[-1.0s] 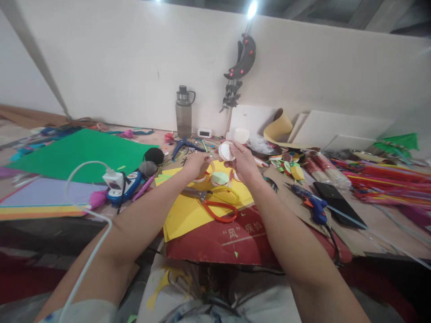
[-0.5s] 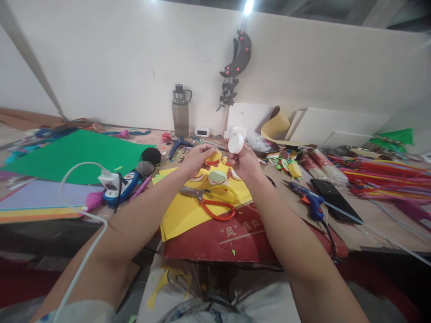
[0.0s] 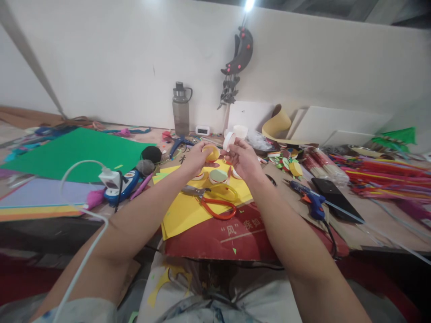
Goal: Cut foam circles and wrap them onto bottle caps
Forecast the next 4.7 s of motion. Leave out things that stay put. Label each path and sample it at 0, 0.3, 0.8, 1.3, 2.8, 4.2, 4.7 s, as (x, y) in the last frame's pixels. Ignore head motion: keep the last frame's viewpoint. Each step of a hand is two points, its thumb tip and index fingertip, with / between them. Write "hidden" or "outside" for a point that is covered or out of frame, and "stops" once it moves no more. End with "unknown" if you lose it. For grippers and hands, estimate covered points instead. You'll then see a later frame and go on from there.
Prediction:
red-handled scissors: (209, 200) (209, 200) (209, 200) (209, 200) (233, 154) (230, 158) (230, 160)
white round paper cap: (229, 141) (223, 145) (221, 147) (217, 147) (195, 130) (212, 144) (209, 142)
red cap with yellow foam top: (211, 153) (211, 157) (210, 154) (209, 164) stops
left hand: (215, 149)/(215, 146) (219, 146)/(221, 144) (217, 151)/(219, 147) (212, 159)/(212, 154) (193, 126)/(189, 123) (215, 142)/(214, 134) (212, 139)/(212, 132)
right hand: (225, 144)/(229, 140) (226, 145)/(223, 139) (229, 146)/(223, 139) (219, 144)/(226, 143) (229, 164)/(228, 137) (233, 162)/(235, 151) (234, 163)/(233, 153)

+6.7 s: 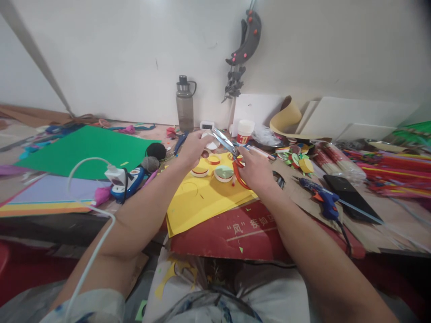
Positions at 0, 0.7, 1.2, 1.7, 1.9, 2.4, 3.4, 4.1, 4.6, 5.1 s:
red-handled scissors: (235, 156) (242, 159) (241, 183) (223, 197) (221, 197) (220, 195) (223, 199) stops
white round paper cap: (210, 141) (203, 140) (200, 136) (214, 153) (214, 156) (214, 157) (218, 150) (236, 154) (237, 156) (234, 149)
red cap with yellow foam top: (213, 160) (213, 160) (213, 160) (213, 160) (213, 160) (214, 162) (216, 154) (230, 153) (232, 156) (230, 149)
left hand: (216, 140)/(216, 140) (211, 138)/(208, 137) (207, 136)/(205, 135) (218, 162)/(217, 150) (218, 164)/(217, 154) (217, 159)/(217, 159) (220, 160)/(223, 144) (238, 168)/(240, 144) (243, 171)/(240, 147) (235, 149)/(233, 142)
right hand: (239, 161)/(236, 151) (240, 158)/(237, 154) (227, 186)/(230, 180) (228, 206)/(218, 196) (228, 205)/(216, 194) (227, 200)/(218, 190) (238, 156)/(239, 150) (234, 154)/(236, 159) (240, 155)/(236, 160) (230, 156)/(231, 139)

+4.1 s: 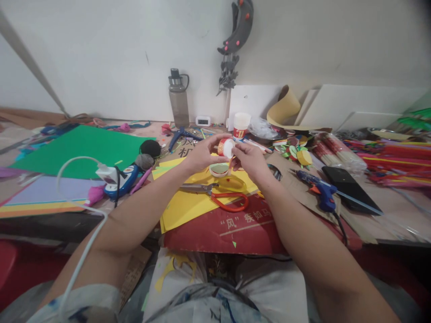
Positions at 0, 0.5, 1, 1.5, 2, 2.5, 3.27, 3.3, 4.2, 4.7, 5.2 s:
white round paper cap: (229, 149) (230, 151) (226, 144) (227, 143) (229, 143) (229, 142) (229, 145) (229, 145) (231, 144) (229, 143) (226, 140)
left hand: (231, 162)/(233, 138) (236, 166)/(233, 141) (226, 143)/(226, 136) (223, 139)/(228, 137) (228, 150)/(227, 134) (228, 150)/(220, 131) (227, 145)/(230, 140) (226, 145)/(230, 140) (228, 145)/(231, 141) (220, 142)/(226, 140) (218, 140)/(225, 138)
right hand: (228, 148)/(229, 154) (234, 149)/(230, 155) (222, 151)/(223, 133) (224, 149)/(228, 134) (223, 150)/(229, 136) (223, 150)/(230, 135) (226, 153)/(228, 135) (226, 152)/(228, 135) (229, 153)/(231, 135) (226, 151)/(234, 132) (226, 149)/(235, 131)

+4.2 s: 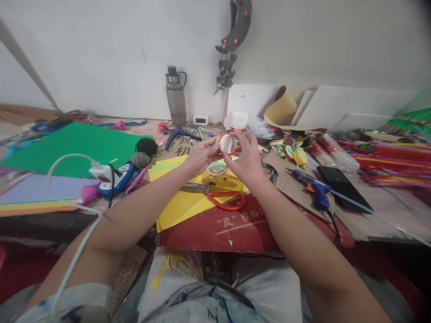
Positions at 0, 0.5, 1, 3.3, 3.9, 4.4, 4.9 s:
white round paper cap: (228, 144) (226, 142) (223, 140) (232, 146) (215, 137) (187, 113) (180, 117)
left hand: (225, 144)/(228, 140) (217, 141)/(224, 139) (215, 139)/(222, 137) (208, 147)/(207, 148) (213, 131)/(210, 134) (187, 116)/(185, 108) (186, 113)/(180, 107)
right hand: (226, 152)/(228, 135) (223, 150)/(231, 131) (223, 148)/(232, 131) (235, 143)/(232, 148) (223, 158)/(223, 150) unknown

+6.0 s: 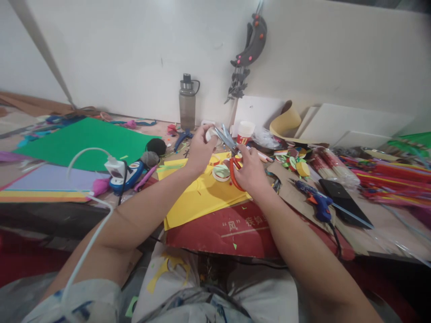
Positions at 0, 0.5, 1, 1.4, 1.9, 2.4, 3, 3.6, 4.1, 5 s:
left hand: (217, 136)/(216, 127) (218, 136)/(218, 126) (219, 133)/(219, 126) (220, 127)/(220, 125) (221, 126)/(223, 131) (212, 118)/(222, 127) (209, 114)/(223, 127) (204, 111)/(223, 122) (215, 118)/(219, 123) (207, 112)/(219, 122)
right hand: (226, 160)/(234, 147) (231, 160)/(233, 147) (235, 160)/(235, 148) (236, 159)/(235, 147) (235, 157)/(238, 144) (235, 158)/(236, 146) (233, 158)/(235, 145) (233, 159)/(233, 148) (233, 158)/(236, 146) (236, 160)/(235, 149)

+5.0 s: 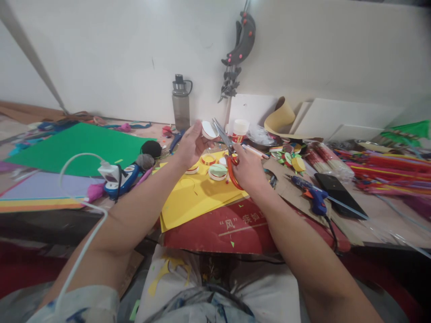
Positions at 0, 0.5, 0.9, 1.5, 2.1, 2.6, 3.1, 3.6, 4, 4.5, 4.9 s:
left hand: (199, 112)/(212, 121) (205, 117)/(214, 125) (197, 112)/(210, 122) (207, 120)/(213, 126) (198, 113)/(211, 123) (205, 118)/(214, 127) (200, 114)/(214, 124) (199, 114)/(211, 122) (200, 114)/(214, 126) (196, 111)/(213, 119) (200, 114)/(212, 123)

